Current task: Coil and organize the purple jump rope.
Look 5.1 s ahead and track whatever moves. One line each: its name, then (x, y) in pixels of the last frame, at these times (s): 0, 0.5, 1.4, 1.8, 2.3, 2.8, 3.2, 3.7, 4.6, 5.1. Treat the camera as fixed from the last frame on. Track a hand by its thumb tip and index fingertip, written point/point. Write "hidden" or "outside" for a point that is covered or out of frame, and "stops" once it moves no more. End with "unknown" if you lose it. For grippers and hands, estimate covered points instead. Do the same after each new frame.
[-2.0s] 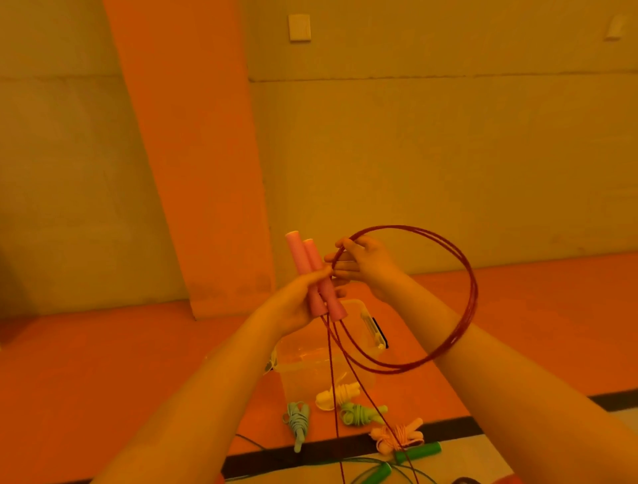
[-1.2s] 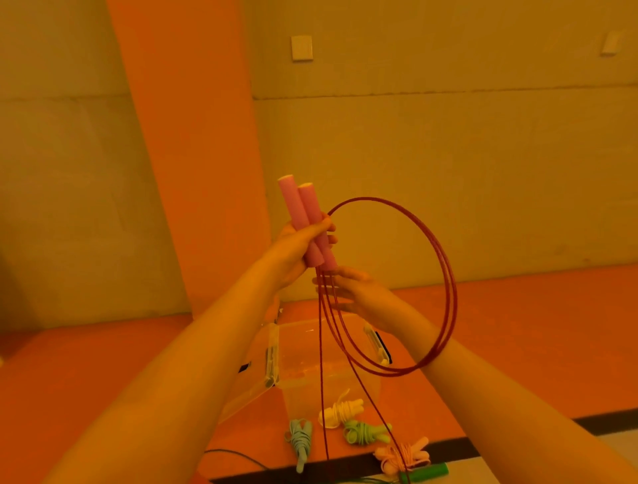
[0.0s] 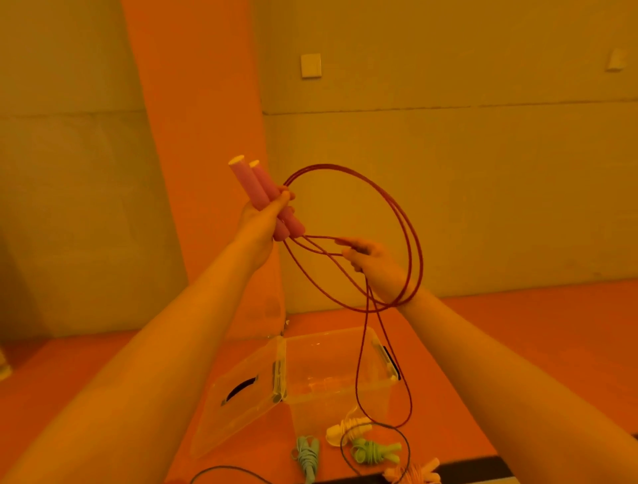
purple jump rope: (267, 198) (278, 220) (324, 299) (323, 304) (331, 325) (339, 350) (343, 359) (344, 355) (340, 355) (328, 342)
left hand: (286, 195)/(285, 189) (297, 218)/(294, 212) (339, 297)/(338, 291) (334, 299)/(339, 302) unknown
right hand: (343, 250)/(334, 239) (342, 270)/(336, 262) (344, 305)/(340, 296) (325, 325)/(326, 317) unknown

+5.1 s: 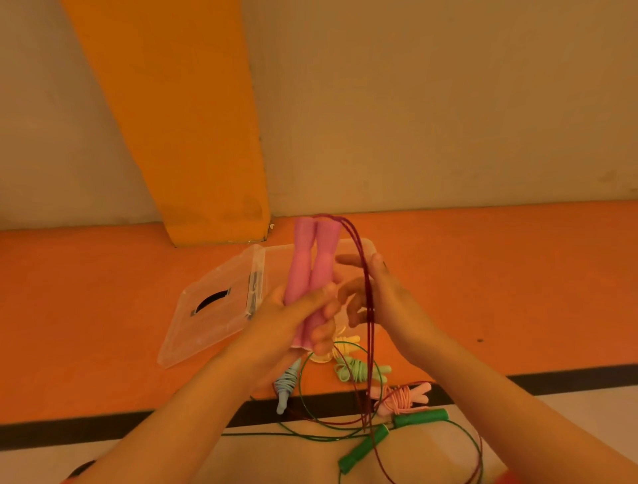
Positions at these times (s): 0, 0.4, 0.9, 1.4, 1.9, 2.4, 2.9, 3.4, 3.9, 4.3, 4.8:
purple jump rope: (312, 279) (305, 276) (265, 266) (350, 333) (314, 270) (266, 253) (346, 333) (344, 319) (314, 282) (325, 282) (271, 276)
left hand: (339, 293)/(349, 283) (334, 290)/(338, 269) (291, 281)/(280, 263) (365, 353)/(361, 366) (330, 269)/(343, 273) (293, 265)/(290, 265) (382, 358)/(353, 334) (359, 335)/(350, 348) (328, 277)/(334, 312) (344, 297)/(341, 265) (295, 287)/(270, 283)
right hand: (369, 250)/(331, 265) (326, 289)/(320, 333) (345, 302)/(347, 304) (341, 299)/(344, 286) (344, 274)/(330, 273) (356, 286)/(351, 293) (335, 309)/(341, 311) (365, 271)/(352, 269) (333, 311)/(324, 290) (353, 271)/(357, 303) (359, 298)/(362, 299)

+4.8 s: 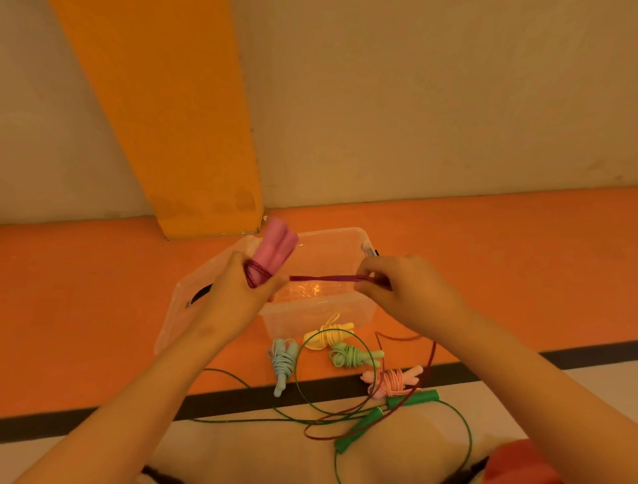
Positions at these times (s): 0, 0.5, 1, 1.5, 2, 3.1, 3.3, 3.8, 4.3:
purple jump rope: (265, 261) (336, 320) (337, 309) (332, 284) (329, 280) (285, 288) (319, 323) (316, 305) (327, 318)
left hand: (289, 272)/(265, 269) (351, 331)/(333, 322) (346, 330)/(345, 306) (347, 306)/(341, 242) (345, 299)/(342, 252) (298, 307)/(277, 286) (337, 344)/(313, 318) (327, 312)/(310, 301) (326, 337)/(323, 322)
right hand: (351, 281)/(355, 282) (328, 280)/(325, 275) (363, 260)/(348, 274) (370, 260)/(357, 266) (360, 271)/(355, 288) (330, 301)/(326, 301) (327, 301)/(320, 302) (330, 290)/(321, 290) (352, 278)/(346, 279)

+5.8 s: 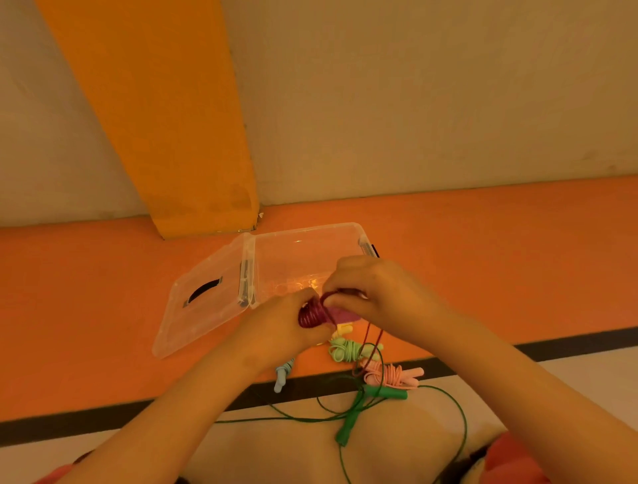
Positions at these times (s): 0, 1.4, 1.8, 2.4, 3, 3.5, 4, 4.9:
purple jump rope: (318, 312) (293, 262) (299, 288) (311, 319) (295, 276) (271, 270) (296, 299) (293, 295)
left hand: (339, 327)/(332, 311) (301, 251)/(302, 243) (320, 305)/(309, 282) (341, 329)/(338, 310) (298, 256)/(311, 267) (279, 247)/(282, 256) (315, 315)/(307, 297) (298, 281)/(309, 274)
right hand: (325, 299)/(320, 298) (339, 287)/(346, 298) (327, 284)/(326, 288) (309, 307)/(311, 308) (342, 268)/(321, 267) (337, 277)/(337, 286) (313, 299)/(308, 302) (328, 266)/(323, 286)

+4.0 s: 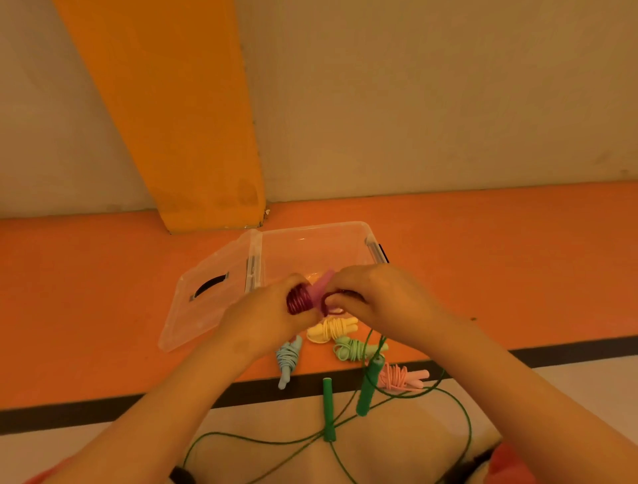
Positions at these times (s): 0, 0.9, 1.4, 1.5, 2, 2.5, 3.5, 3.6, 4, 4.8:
purple jump rope: (306, 296) (304, 292) (307, 274) (306, 274) (309, 277) (290, 260) (300, 269) (301, 271) (298, 280) (308, 282)
dark green jump rope: (342, 413) (342, 413) (342, 413) (320, 408) (319, 405) (325, 403) (319, 402) (320, 403) (318, 401) (331, 403)
left hand: (325, 313)/(317, 294) (310, 278)/(321, 272) (307, 240)/(330, 255) (303, 240)/(329, 256) (312, 248)/(327, 272) (291, 240)/(304, 244) (298, 246)/(312, 255) (301, 249)/(313, 256) (304, 266)/(308, 265) (310, 260)/(319, 271)
right hand: (324, 297)/(319, 299) (341, 264)/(335, 284) (339, 270)/(319, 289) (332, 283)/(316, 292) (326, 316)/(322, 295) (340, 340)/(339, 333) (350, 313)/(324, 306) (344, 315)/(329, 306) (348, 286)/(337, 280) (353, 297)/(356, 259)

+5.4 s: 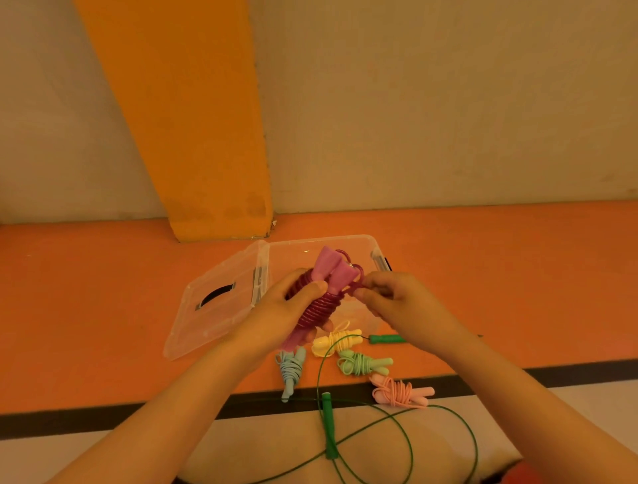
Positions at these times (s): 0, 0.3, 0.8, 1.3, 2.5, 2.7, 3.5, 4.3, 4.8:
purple jump rope: (319, 296) (325, 289) (325, 286) (325, 280) (313, 302) (304, 289) (339, 303) (348, 304) (328, 293)
left hand: (325, 283)/(331, 283) (334, 282)/(335, 267) (340, 286)/(337, 261) (344, 285)/(331, 262) (333, 289)/(335, 277) (323, 280)/(319, 258) (365, 311)/(336, 237) (369, 322)/(315, 241) (354, 305)/(332, 289)
right hand: (352, 288)/(350, 300) (351, 276)/(355, 301) (355, 268)/(357, 312) (337, 279)/(342, 303) (331, 295)/(335, 281) (341, 286)/(343, 278) (335, 279)/(348, 274) (361, 261)/(366, 234) (347, 250)/(350, 213)

